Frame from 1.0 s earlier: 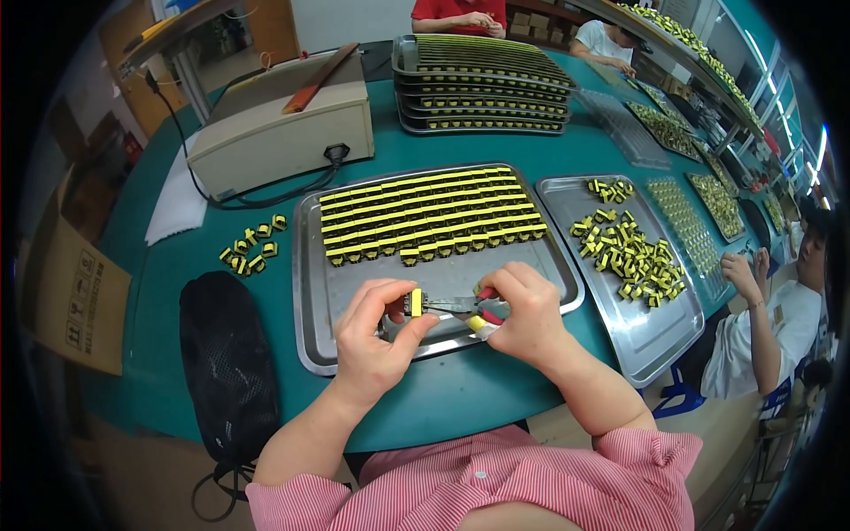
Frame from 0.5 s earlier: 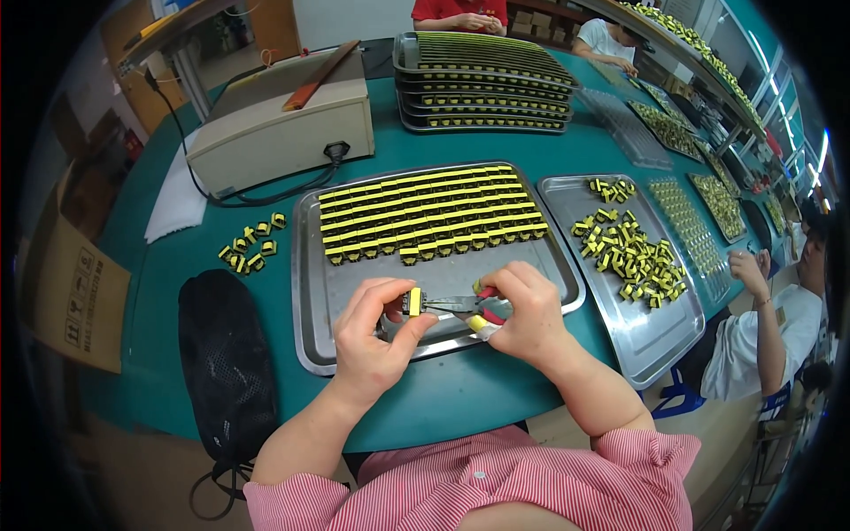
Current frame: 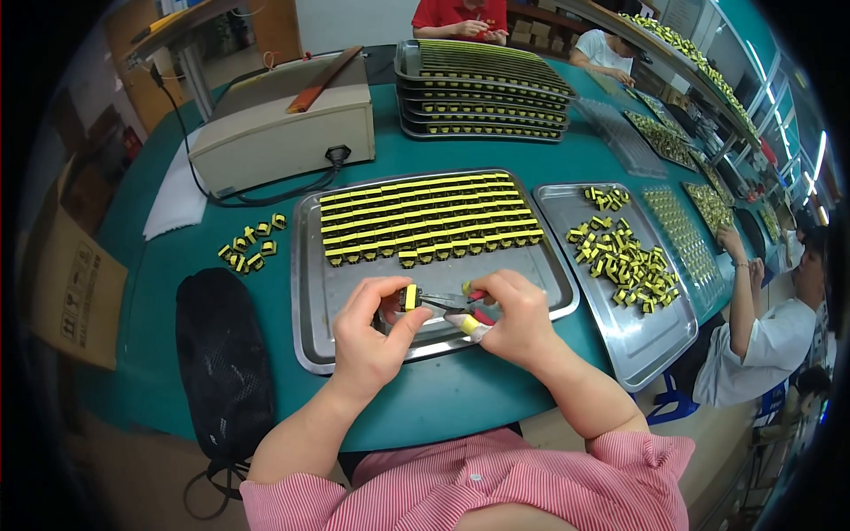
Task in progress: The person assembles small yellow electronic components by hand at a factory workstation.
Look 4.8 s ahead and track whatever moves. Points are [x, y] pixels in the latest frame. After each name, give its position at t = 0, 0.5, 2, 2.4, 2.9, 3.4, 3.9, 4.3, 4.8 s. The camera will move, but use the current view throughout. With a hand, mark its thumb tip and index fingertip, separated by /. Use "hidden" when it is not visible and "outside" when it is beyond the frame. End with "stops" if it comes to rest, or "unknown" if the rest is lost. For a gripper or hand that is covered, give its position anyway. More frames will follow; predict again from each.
red-handled pliers: [460, 305] [458, 311] [471, 365] [457, 377] [441, 386] [445, 385] [464, 360] [486, 289] [601, 278]
small yellow and black component: [409, 297] [416, 302] [440, 337] [431, 345] [425, 353] [427, 353] [446, 338] [417, 302] [375, 259]
small brown board: [389, 309] [385, 314] [406, 340] [411, 345] [413, 348] [416, 351] [383, 324] [387, 316] hidden
left hand: [422, 313]/[407, 285] [415, 306]/[420, 286] [371, 287]/[428, 279] [374, 293]/[437, 283] [398, 305]/[445, 292] [387, 301]/[450, 290] [381, 280]/[408, 272] [419, 318]/[418, 289] [376, 264]/[370, 246]
right hand: [463, 313]/[477, 292] [453, 327]/[469, 307] [452, 351]/[456, 327] [460, 354]/[450, 339] [454, 365]/[442, 348] [456, 367]/[443, 348] [464, 359]/[460, 326] [458, 318]/[455, 280] [558, 302]/[555, 263]

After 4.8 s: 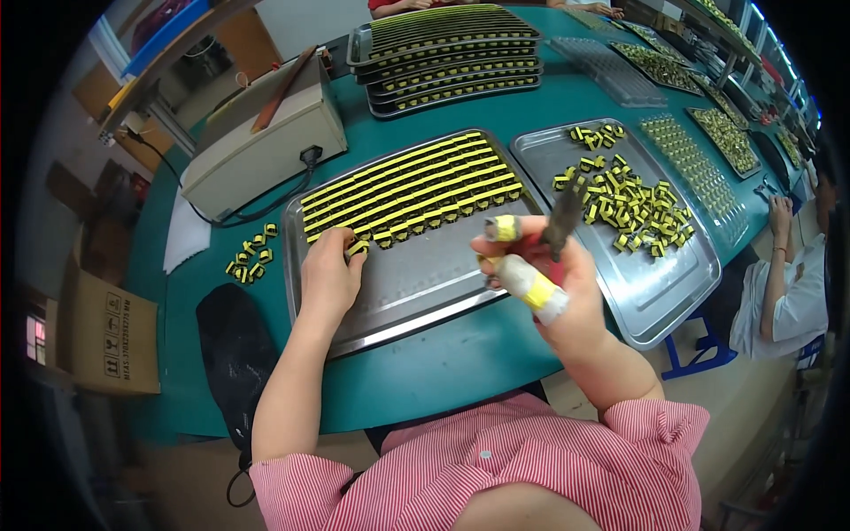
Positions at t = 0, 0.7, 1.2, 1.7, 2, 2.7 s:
red-handled pliers: [556, 232] [683, 260] [650, 204] [614, 202] [594, 201] [420, 299]
left hand: [358, 251]/[349, 236] [368, 249]/[362, 233] [375, 245]/[367, 235] [377, 271]/[367, 247] [401, 313]/[394, 294] [394, 307]/[404, 285]
right hand: [504, 267]/[500, 224] [652, 270]/[645, 246] [632, 214]/[639, 198] [597, 216]/[597, 204] [602, 208]/[598, 185] [425, 294]/[413, 257]

